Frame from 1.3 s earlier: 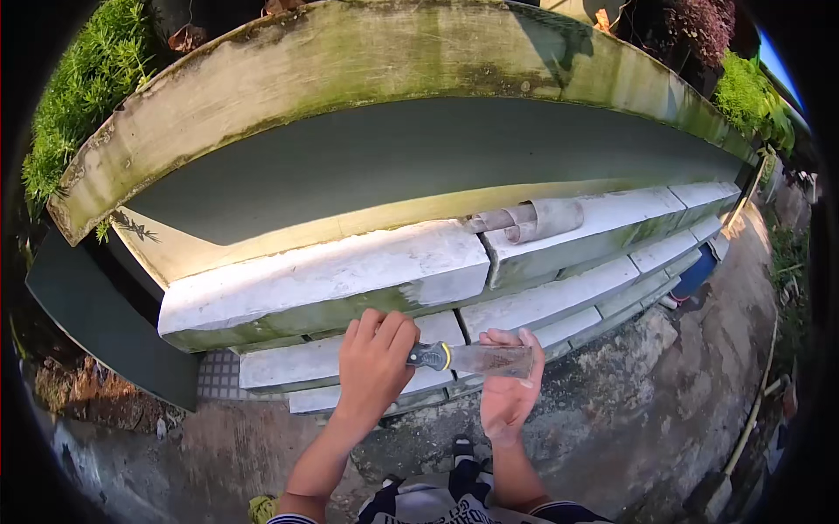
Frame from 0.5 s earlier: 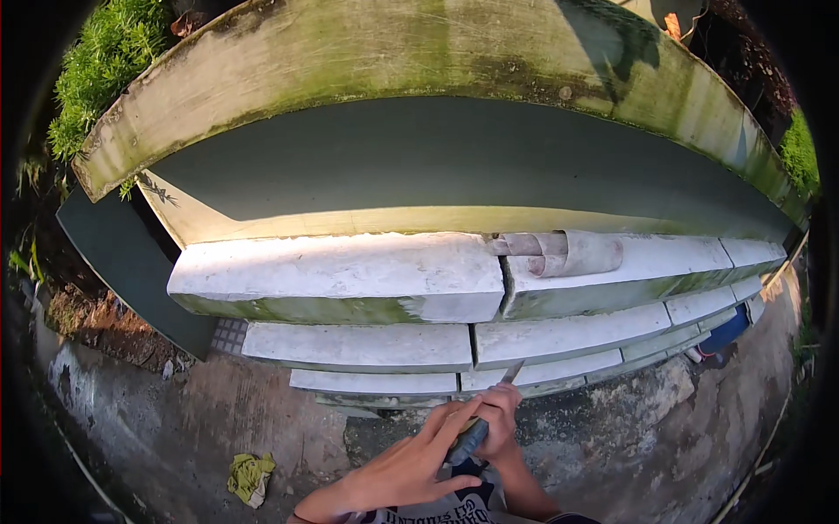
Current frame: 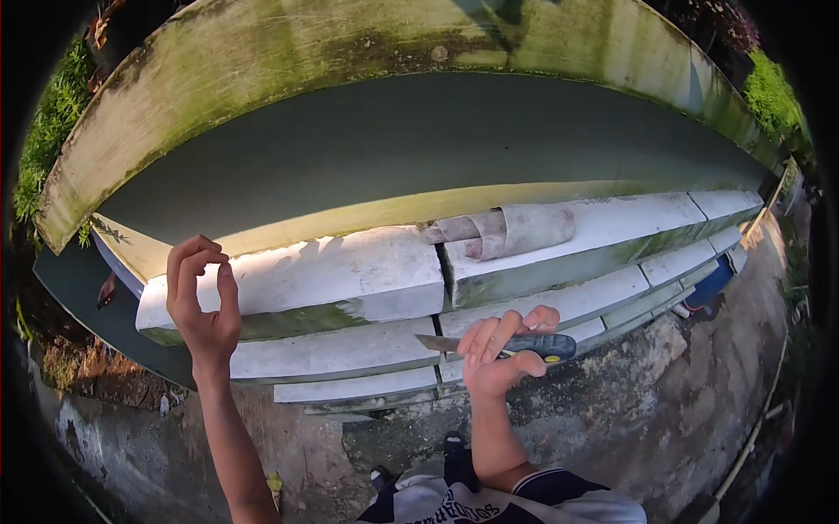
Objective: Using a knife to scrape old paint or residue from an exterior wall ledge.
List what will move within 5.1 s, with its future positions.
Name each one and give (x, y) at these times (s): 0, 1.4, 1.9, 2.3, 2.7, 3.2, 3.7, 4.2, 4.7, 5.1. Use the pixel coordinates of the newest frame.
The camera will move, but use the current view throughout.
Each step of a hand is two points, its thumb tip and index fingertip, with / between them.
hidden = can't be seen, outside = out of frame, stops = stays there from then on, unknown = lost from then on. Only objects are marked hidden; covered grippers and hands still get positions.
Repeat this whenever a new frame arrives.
putty knife with grey and yellow handle: (493, 346) (505, 346) (506, 349) (466, 346) (490, 345) (486, 352) (456, 345) (472, 347) (481, 348) (482, 343)
left hand: (218, 268)/(218, 259) (250, 253)/(248, 245) (250, 253)/(248, 244) (253, 251)/(249, 242) (249, 251)/(246, 243) stops
right hand: (555, 367)/(508, 333) (578, 351)/(571, 325) (577, 356)/(570, 336) (547, 354)/(534, 331) (572, 361)/(561, 338) (566, 367)/(554, 344) (530, 349)/(517, 328) (559, 358)/(545, 339) (562, 360)/(551, 338) (562, 347)/(552, 328)

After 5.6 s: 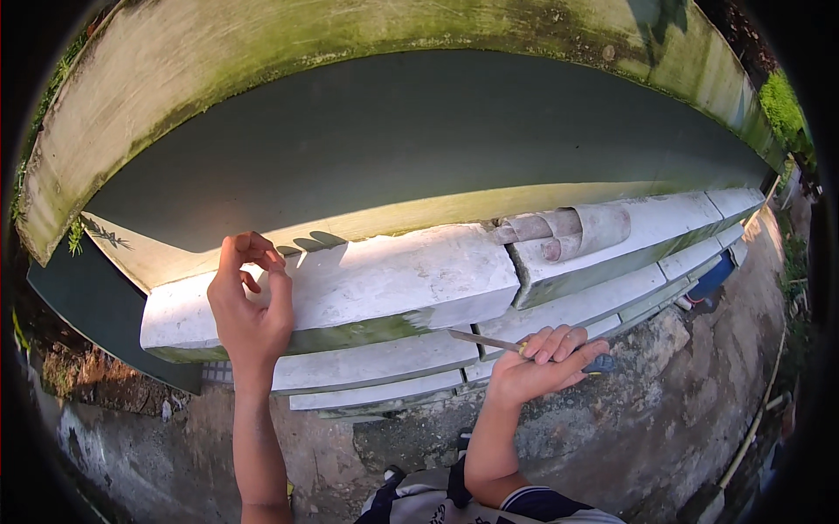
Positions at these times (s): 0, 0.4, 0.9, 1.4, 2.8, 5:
putty knife with grey and yellow handle: (530, 350) (537, 355) (533, 355) (532, 354) (509, 358) (509, 359)
right hand: (611, 345)/(576, 348) (615, 361)/(572, 371) (610, 360)/(572, 363) (613, 360)/(592, 354) (594, 366)/(586, 342) (589, 366)/(572, 343)

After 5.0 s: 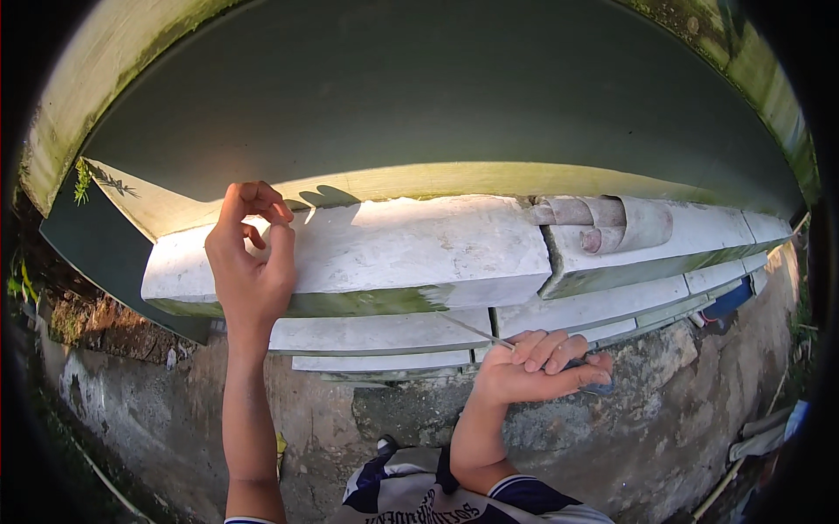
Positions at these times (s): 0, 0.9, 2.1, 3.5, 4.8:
putty knife with grey and yellow handle: (526, 351) (525, 345) (536, 350) (539, 352) (537, 338)
right hand: (607, 373)/(593, 345) (615, 374)/(605, 343) (623, 379)/(615, 352) (615, 375)/(610, 349) (635, 363)/(621, 331)

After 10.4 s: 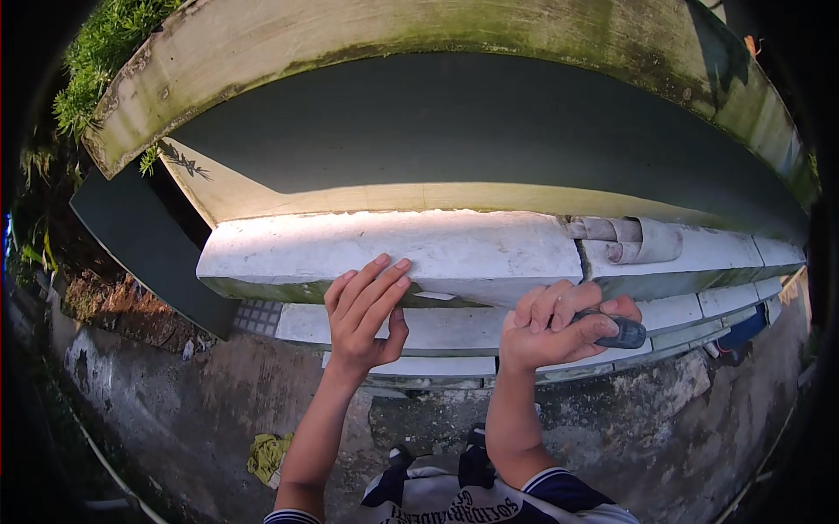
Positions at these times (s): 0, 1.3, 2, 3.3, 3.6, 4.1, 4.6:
putty knife with grey and yellow handle: (570, 318) (579, 330) (560, 342) (522, 355) (521, 344) (533, 314) (532, 370)
left hand: (391, 308)/(407, 281) (385, 301)/(400, 273) (383, 301)/(399, 274) (307, 260)/(313, 250) stops
right hand: (622, 322)/(609, 295) (594, 336)/(605, 321) (551, 300)/(573, 307) (526, 311)/(541, 332) (522, 310)/(544, 323) (532, 286)/(550, 299) (526, 324)/(548, 336)

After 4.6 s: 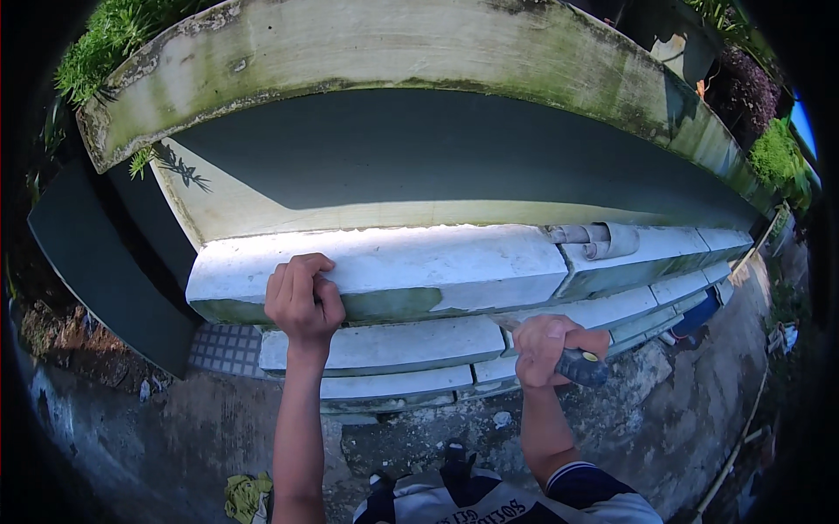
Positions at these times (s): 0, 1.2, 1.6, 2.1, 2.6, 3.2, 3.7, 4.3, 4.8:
putty knife with grey and yellow handle: (548, 351) (541, 338) (510, 310) (549, 345) (546, 332) (575, 320) (557, 329) (553, 351) (529, 322)
right hand: (538, 313)/(556, 322) (528, 299)/(556, 309) (511, 295)/(536, 306) (534, 309)/(541, 329) (546, 302)/(563, 315) (565, 290)/(582, 303) (543, 303)/(563, 312) (544, 327)/(561, 336) (509, 292)/(518, 302)

